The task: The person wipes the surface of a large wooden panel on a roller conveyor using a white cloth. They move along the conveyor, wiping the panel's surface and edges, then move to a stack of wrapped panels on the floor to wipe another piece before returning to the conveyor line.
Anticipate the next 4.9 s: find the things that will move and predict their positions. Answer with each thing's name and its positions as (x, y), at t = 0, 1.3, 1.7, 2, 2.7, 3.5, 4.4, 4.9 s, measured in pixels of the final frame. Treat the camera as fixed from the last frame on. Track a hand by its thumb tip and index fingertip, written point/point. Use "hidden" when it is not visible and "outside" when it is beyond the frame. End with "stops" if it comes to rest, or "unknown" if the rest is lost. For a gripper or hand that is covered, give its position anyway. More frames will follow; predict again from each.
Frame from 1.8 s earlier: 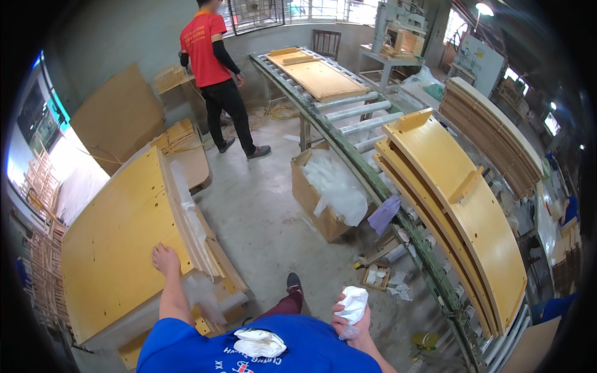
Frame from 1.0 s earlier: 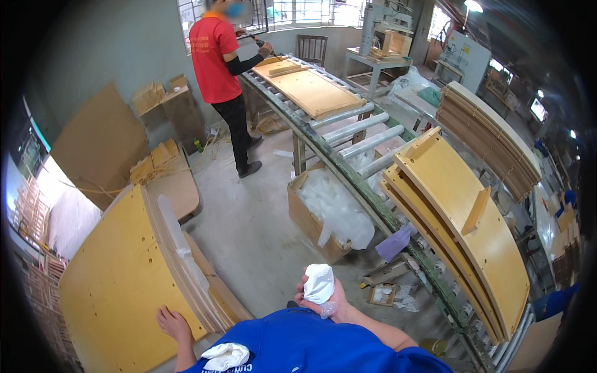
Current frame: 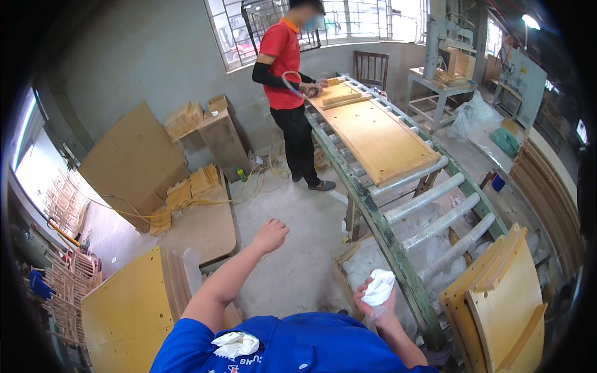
white cloth: (378, 287) (356, 165) (332, 173) (309, 160) (287, 173) (300, 163) (299, 171) (302, 161)
left hand: (283, 237)/(286, 233) (313, 134)/(316, 133) (317, 132)/(321, 129) (316, 130)/(319, 130) (316, 128)/(321, 128) (314, 133)/(318, 132) (317, 135)/(320, 136) (316, 136)/(320, 136)
right hand: (389, 275)/(374, 271) (365, 162)/(360, 155) (342, 172)/(343, 166) (318, 162)/(320, 154) (296, 177)/(300, 166) (308, 166)/(313, 158) (306, 169)/(312, 166) (309, 160)/(314, 157)

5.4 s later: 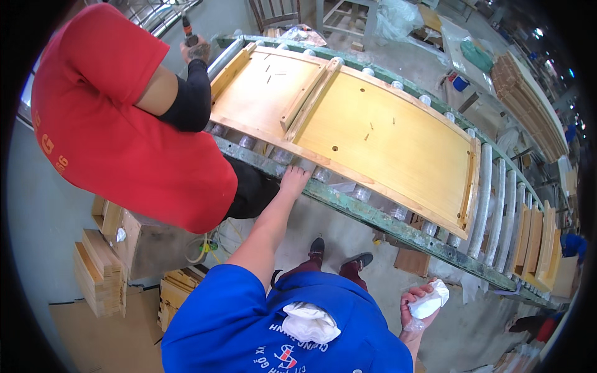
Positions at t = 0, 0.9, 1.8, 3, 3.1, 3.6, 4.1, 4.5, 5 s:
white cloth: (428, 300) (446, 334) (451, 364) (489, 357) (485, 362) (485, 365) (509, 343) (521, 318) (529, 302)
left hand: (303, 177)/(303, 174) (346, 270)/(347, 265) (425, 282)/(424, 278) (466, 303)/(464, 298) (470, 313)/(469, 307) (479, 323)/(477, 319) (493, 308)/(490, 304) (491, 298)/(487, 294) (467, 331)/(462, 329)
right hand: (438, 292)/(434, 278) (455, 331)/(455, 321) (456, 366)/(460, 358) (489, 359)/(494, 354) (485, 365)/(490, 360) (485, 367)/(490, 362) (509, 345)/(512, 341) (525, 316)/(525, 313) (533, 296)/(531, 299)

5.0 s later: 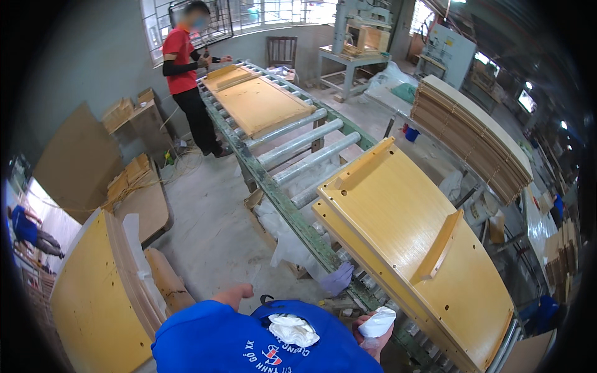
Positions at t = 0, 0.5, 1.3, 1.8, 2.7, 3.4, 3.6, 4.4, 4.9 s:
white cloth: (377, 323) (384, 336) (385, 347) (381, 346) (378, 344) (391, 372) outside outside outside
left hand: (254, 297)/(252, 293) (290, 312)/(288, 311) (292, 332)/(289, 329) (290, 332)/(288, 330) (311, 321)/(305, 320) unknown
right hand: (392, 317)/(380, 314) (399, 328)/(386, 326) (400, 339)/(387, 337) (395, 338)/(384, 337) (396, 338)/(389, 334) (406, 372)/(404, 365) outside outside/(405, 372) outside

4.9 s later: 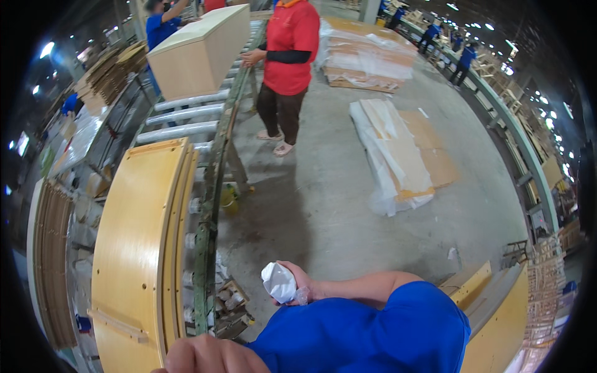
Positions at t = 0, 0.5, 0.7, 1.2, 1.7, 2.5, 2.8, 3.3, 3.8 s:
white cloth: (279, 282) (380, 205) (408, 191) (407, 137) (427, 129) (418, 130) (413, 137) (411, 145) (417, 151)
white foam wrapping sheets: (392, 154) (392, 154) (392, 154) (392, 154) (392, 154) (392, 154) (382, 143) (385, 142) (398, 189)
left hand: outside (350, 177)/(344, 180) (325, 220)/(320, 222) (319, 150)/(314, 153) (371, 121)/(369, 121) (377, 132)/(378, 131) (377, 136)/(378, 136) (390, 137)/(389, 136) (395, 175)/(396, 176)
right hand: (278, 258)/(266, 272) (387, 193)/(376, 193) (414, 184)/(407, 180) (415, 137)/(408, 131) (435, 133)/(429, 124) (422, 137)/(418, 129) (417, 143)/(413, 136) (414, 152)/(411, 143) (421, 160)/(419, 151)

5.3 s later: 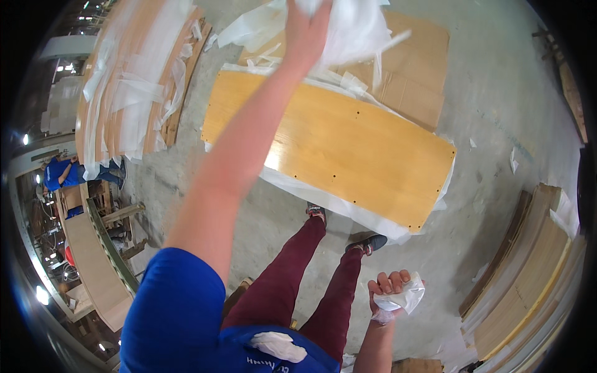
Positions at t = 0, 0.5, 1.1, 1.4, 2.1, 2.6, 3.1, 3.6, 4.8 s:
white cloth: (401, 295) (418, 331) outside outside outside outside outside outside hidden
white foam wrapping sheets: (340, 28) (226, 251) (422, 320) (434, 372) outside outside outside outside (405, 360)
left hand: (316, 9)/(299, 2) (214, 260)/(211, 261) (447, 301)/(441, 304) outside outside outside outside outside (402, 362)/(403, 359)
right hand: (423, 279)/(407, 282) (441, 320)/(428, 321) outside outside outside outside outside outside outside

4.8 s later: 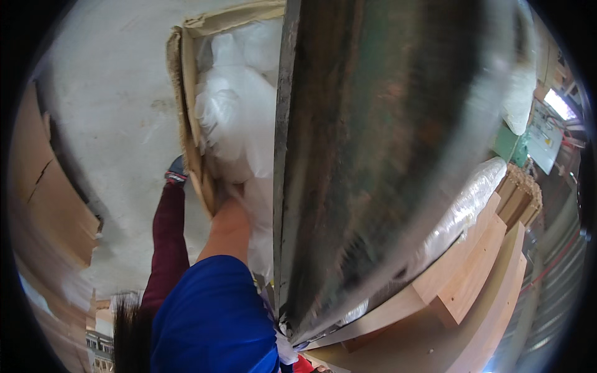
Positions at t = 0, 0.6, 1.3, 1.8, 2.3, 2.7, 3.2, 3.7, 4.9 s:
white cloth: hidden (411, 344) (413, 352) (405, 334) outside outside outside outside (180, 372)
left hand: (250, 178)/(251, 166) (245, 219)/(258, 208) (253, 187)/(254, 182) (242, 202)/(246, 196) (131, 213)/(128, 200) (200, 310)/(197, 299) (220, 330)/(220, 321) (249, 334)/(249, 329) (224, 355)/(226, 352)
right hand: (420, 345)/(427, 330) (425, 334)/(438, 328) (426, 345)/(437, 334) (417, 330)/(427, 319) outside outside outside outside (175, 372)/outside

